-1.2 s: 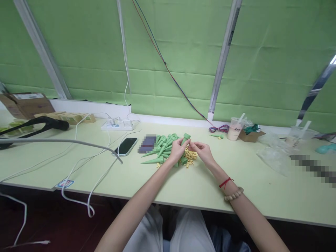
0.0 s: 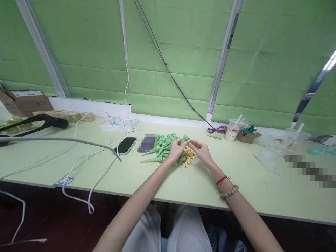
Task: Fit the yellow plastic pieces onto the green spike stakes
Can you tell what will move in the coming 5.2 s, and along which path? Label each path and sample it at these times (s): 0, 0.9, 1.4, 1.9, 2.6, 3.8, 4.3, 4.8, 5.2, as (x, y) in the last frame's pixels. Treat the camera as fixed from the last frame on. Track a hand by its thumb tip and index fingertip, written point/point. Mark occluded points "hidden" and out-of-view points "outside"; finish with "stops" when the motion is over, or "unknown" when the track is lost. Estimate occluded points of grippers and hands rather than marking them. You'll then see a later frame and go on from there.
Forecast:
left hand: (191, 140)/(185, 147) (191, 141)/(184, 147) (189, 138)/(187, 145) (188, 137)/(187, 141) (189, 139)/(188, 147) (189, 137)/(183, 147) (192, 142)/(191, 148) stops
right hand: (189, 145)/(188, 142) (191, 144)/(188, 144) (191, 143)/(192, 144) (192, 140)/(189, 145) (186, 147)/(186, 150) (190, 144)/(186, 146) (188, 149)/(194, 152) (189, 144)/(186, 148) (187, 147)/(187, 148)

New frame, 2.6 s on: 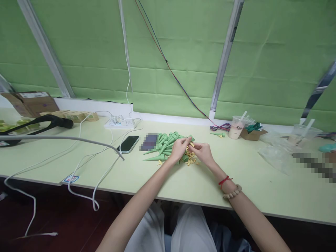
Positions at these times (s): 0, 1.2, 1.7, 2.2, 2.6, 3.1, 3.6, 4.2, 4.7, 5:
right hand: (188, 145)/(188, 149) (192, 142)/(188, 144) (190, 148)/(196, 150) (191, 142)/(188, 146) (189, 145)/(189, 146) (190, 144)/(191, 147) (190, 142)/(188, 145) (191, 144)/(193, 145) (190, 144)/(193, 148) (190, 142)/(187, 146)

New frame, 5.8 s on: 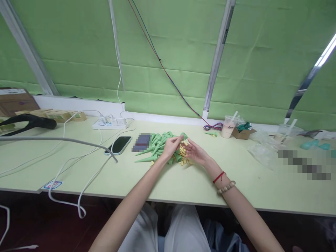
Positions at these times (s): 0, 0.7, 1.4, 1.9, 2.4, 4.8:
green spike stake: (182, 138) (183, 138) (182, 137) (185, 139) (185, 139) (166, 131)
left hand: (184, 135)/(180, 146) (183, 135)/(181, 145) (182, 134)/(179, 144) (185, 138)/(183, 147) (184, 136)/(181, 147) (168, 131)/(166, 130)
right hand: (186, 139)/(183, 145) (187, 140)/(184, 144) (186, 140)/(184, 143) (184, 144)/(185, 145) (185, 144)/(184, 148) (189, 142)/(189, 149)

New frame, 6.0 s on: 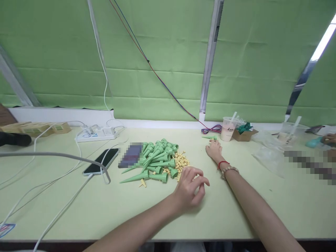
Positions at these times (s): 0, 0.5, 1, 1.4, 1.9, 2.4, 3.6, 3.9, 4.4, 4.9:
green spike stake with yellow valve: (213, 138) (209, 137) (205, 145) (204, 150) (192, 145) (192, 147) (182, 157) (184, 155) (182, 153) (186, 151)
left hand: (201, 182)/(207, 185) (206, 187)/(210, 185) (222, 213)/(220, 169) (220, 187)/(227, 170) (206, 179)/(217, 160) (200, 177)/(207, 161) (182, 153)/(186, 145) (191, 155)/(189, 152) (184, 150)/(187, 155) (192, 153)/(193, 161)
right hand: (208, 146)/(211, 141) (206, 142)/(209, 137) (206, 144)/(204, 143) (204, 149)/(201, 147) (190, 140)/(190, 140) (192, 144)/(193, 147) (185, 153)/(181, 163) (188, 150)/(191, 163) (188, 150)/(189, 166) (195, 148)/(198, 160)

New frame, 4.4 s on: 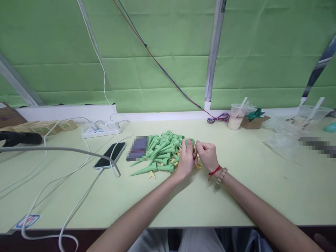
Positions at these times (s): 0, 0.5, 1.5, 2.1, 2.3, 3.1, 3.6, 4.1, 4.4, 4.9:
green spike stake with yellow valve: (191, 144) (196, 142) (191, 145) (182, 142) (182, 142) (182, 142) (182, 141) (182, 141) (183, 141) (181, 145)
left hand: (191, 140)/(194, 145) (200, 143)/(201, 151) (197, 144)/(196, 156) (190, 139)/(187, 144) (190, 139)/(187, 141) (190, 140)/(188, 148) (189, 138)/(187, 142) (189, 139)/(185, 137) (191, 139)/(186, 136) (186, 147)/(183, 142)
right hand: (195, 141)/(198, 157) (202, 138)/(206, 150) (197, 141)/(201, 154) (190, 141)/(189, 143) (191, 140)/(191, 145) (189, 143)/(193, 145) (190, 142)/(189, 139) (190, 142)/(189, 139) (192, 141)/(189, 137) (187, 144)/(184, 141)

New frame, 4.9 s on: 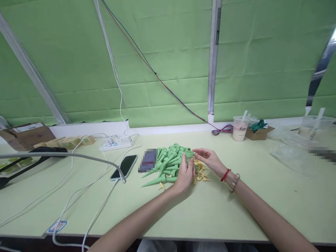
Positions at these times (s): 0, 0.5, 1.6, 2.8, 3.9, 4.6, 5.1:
left hand: (194, 158)/(191, 153) (187, 156)/(188, 156) (184, 154)/(187, 161) (192, 160)/(192, 158) (183, 150)/(188, 157) (189, 156)/(193, 152) (188, 152)/(191, 151)
right hand: (194, 155)/(191, 152) (190, 160)/(189, 158) (187, 166)/(192, 166) (188, 168)/(195, 169) (192, 154)/(188, 158) (188, 161)/(185, 157) (190, 160)/(187, 158)

